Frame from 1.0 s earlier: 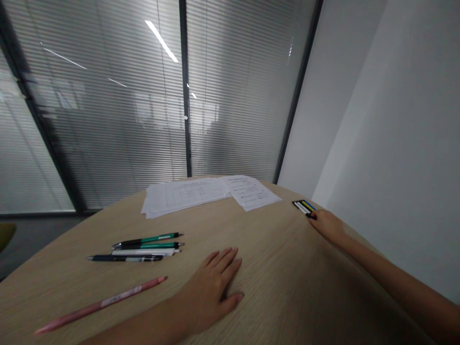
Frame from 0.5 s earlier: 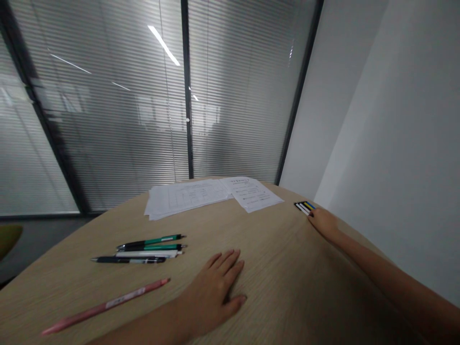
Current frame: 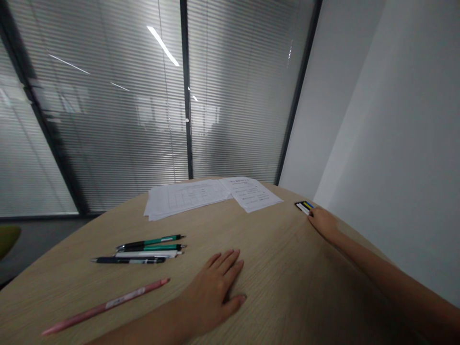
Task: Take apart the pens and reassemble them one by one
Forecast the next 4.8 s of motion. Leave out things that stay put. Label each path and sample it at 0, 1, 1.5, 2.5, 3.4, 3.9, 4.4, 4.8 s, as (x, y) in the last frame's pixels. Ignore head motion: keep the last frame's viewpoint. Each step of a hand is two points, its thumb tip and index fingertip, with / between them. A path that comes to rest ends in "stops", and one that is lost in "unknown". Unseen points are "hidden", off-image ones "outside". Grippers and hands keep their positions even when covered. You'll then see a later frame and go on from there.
green pen barrel: (152, 241) (152, 241) (177, 236) (228, 227) (239, 249) (239, 248) (244, 253) (242, 250)
right hand: (311, 215)/(309, 216) (266, 259)/(260, 240) (265, 259)/(258, 241) (264, 256)/(258, 242) (262, 242)/(267, 255) (263, 243)/(267, 257) (263, 236)/(271, 252) (263, 238)/(267, 256)

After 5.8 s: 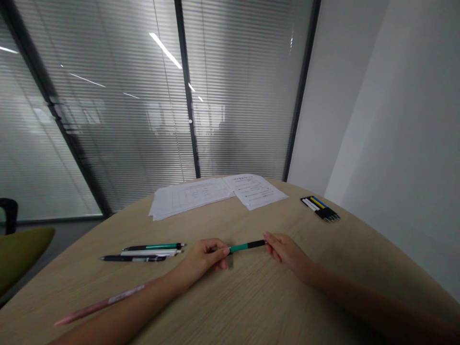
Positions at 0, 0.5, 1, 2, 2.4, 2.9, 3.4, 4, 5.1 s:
green pen barrel: (239, 247) (238, 245) (238, 245) (237, 243) (236, 246) (236, 246) (236, 244) (231, 237) (245, 265)
left hand: (232, 249)/(229, 259) (232, 247)/(227, 259) (231, 248)/(227, 260) (231, 242)/(226, 260) (228, 243)/(225, 261) (228, 243)/(224, 261) (230, 244)/(223, 262) (225, 237)/(220, 254) (234, 267)/(238, 268)
right hand: (264, 233)/(269, 251) (263, 233)/(267, 245) (264, 236)/(265, 245) (264, 239)/(264, 236) (268, 242)/(265, 241) (269, 251)/(264, 239) (267, 236)/(270, 247) (278, 220)/(278, 227) (280, 217)/(281, 226)

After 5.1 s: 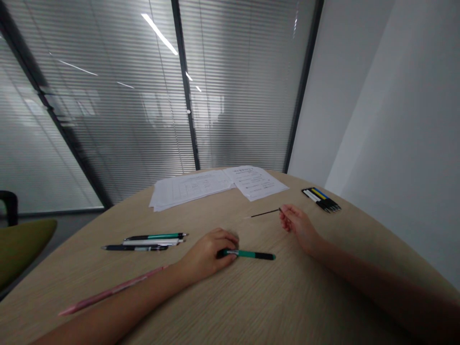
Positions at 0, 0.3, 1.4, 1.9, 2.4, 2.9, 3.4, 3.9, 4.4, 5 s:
thin ink refill: (263, 214) (257, 223) (249, 228) (239, 230) (242, 231) stops
metal pen tip cone: (281, 209) (275, 215) (272, 219) (279, 212) (262, 235) (255, 253) (270, 221) hidden hidden hidden
small pen spring: hidden hidden hidden (274, 213) (257, 239) hidden hidden hidden hidden (270, 229)
left hand: (235, 255)/(239, 256) (231, 241)/(235, 244) (228, 238)/(230, 243) (222, 236)/(222, 241) (229, 239)/(230, 238) (247, 262)/(246, 268) (242, 250)/(242, 256) (260, 231)/(260, 233) (265, 227)/(263, 227) (239, 256)/(240, 246)
right hand: (281, 208)/(282, 216) (276, 214)/(276, 222) (272, 218)/(273, 227) (280, 211)/(280, 218) (264, 235)/(264, 237) (256, 254)/(256, 257) (270, 221)/(270, 224) (283, 223)/(282, 225) (285, 223)/(282, 224) (274, 243)/(269, 238)

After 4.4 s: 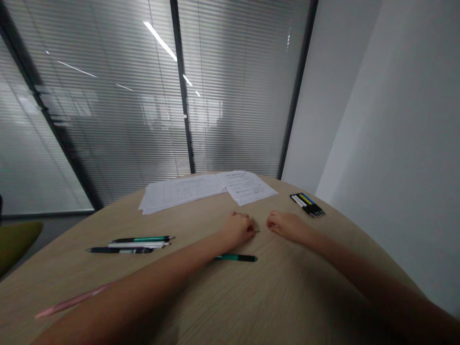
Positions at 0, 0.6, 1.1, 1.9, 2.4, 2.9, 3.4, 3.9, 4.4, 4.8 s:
green pen barrel: (230, 257) (230, 257) (230, 254) (220, 230) (205, 211) (206, 213) stops
thin ink refill: (230, 236) (230, 236) (230, 236) (230, 236) (230, 236) (227, 237) (224, 238) (240, 241) (238, 239) (235, 237)
black pen grip sleeve: hidden hidden (245, 253) (266, 219) (216, 231) (207, 236) (211, 239) (211, 239) (206, 240) (219, 245)
left hand: (253, 232)/(251, 232) (224, 260)/(226, 250) (220, 260)/(220, 260) (212, 238)/(215, 242) (201, 223)/(206, 229) (203, 225)/(206, 230) stops
right hand: (272, 228)/(270, 229) (260, 247)/(256, 243) (252, 256)/(250, 255) (271, 222)/(268, 222) (224, 233)/(223, 233) (214, 236)/(212, 235) (233, 235)/(230, 238) (234, 232)/(236, 236) (211, 241)/(206, 239) (221, 239)/(217, 232)

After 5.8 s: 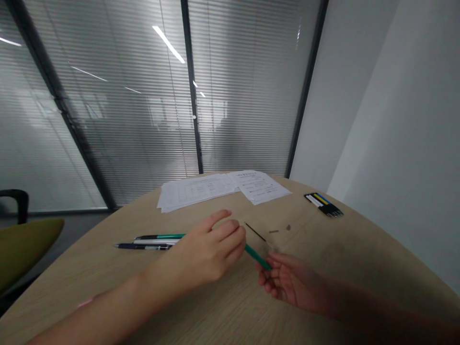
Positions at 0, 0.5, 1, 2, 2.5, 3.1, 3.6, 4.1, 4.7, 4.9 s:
green pen barrel: (252, 252) (253, 253) (250, 236) (244, 275) (241, 269) (240, 258) (243, 261) (247, 272) (225, 239) (221, 232)
small white plastic pen insert: hidden (269, 276) (275, 257) (273, 263) (274, 264) (274, 250) (276, 256) hidden hidden hidden
left hand: (242, 246)/(241, 246) (240, 253)/(245, 246) (228, 233)/(231, 235) (221, 275)/(233, 270) (222, 276)/(231, 272) (221, 266)/(229, 263) (223, 270)/(231, 265) (232, 289)/(243, 278) (218, 252)/(216, 251) (218, 250)/(216, 247)
right hand: (265, 254)/(260, 270) (263, 264)/(259, 275) (275, 263)/(265, 260) (281, 264)/(266, 260) (286, 265)/(281, 266) (284, 250)/(283, 255) (280, 256)/(279, 261) (283, 263)/(274, 264) (267, 259)/(260, 263) (265, 242)/(262, 246)

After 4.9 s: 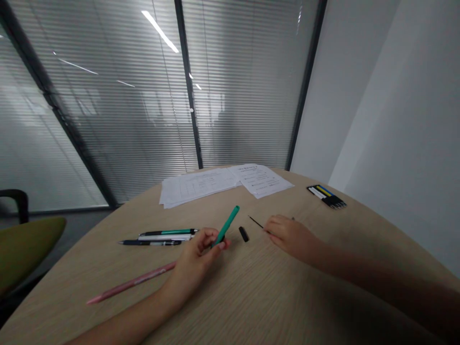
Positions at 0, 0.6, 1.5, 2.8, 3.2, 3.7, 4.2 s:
green pen barrel: (226, 226) (231, 233) (236, 240) (226, 228) (227, 230) (237, 238) (239, 241)
thin ink refill: (257, 223) (265, 218) (286, 203) (229, 194) (230, 206) (247, 215) (250, 218)
black pen grip sleeve: (244, 234) (244, 234) (244, 234) (244, 234) (241, 232) (266, 200) (263, 209)
left hand: (224, 244)/(222, 241) (225, 247)/(224, 247) (229, 254)/(229, 252) (229, 251)/(228, 249) (230, 251)/(227, 252) (235, 260)/(229, 260) (236, 262)/(231, 263)
right hand: (270, 235)/(266, 239) (258, 218)/(256, 223) (295, 197)/(295, 197) (256, 229)/(252, 225) (243, 238)/(235, 234) (265, 206)/(267, 193) (266, 214)/(270, 201)

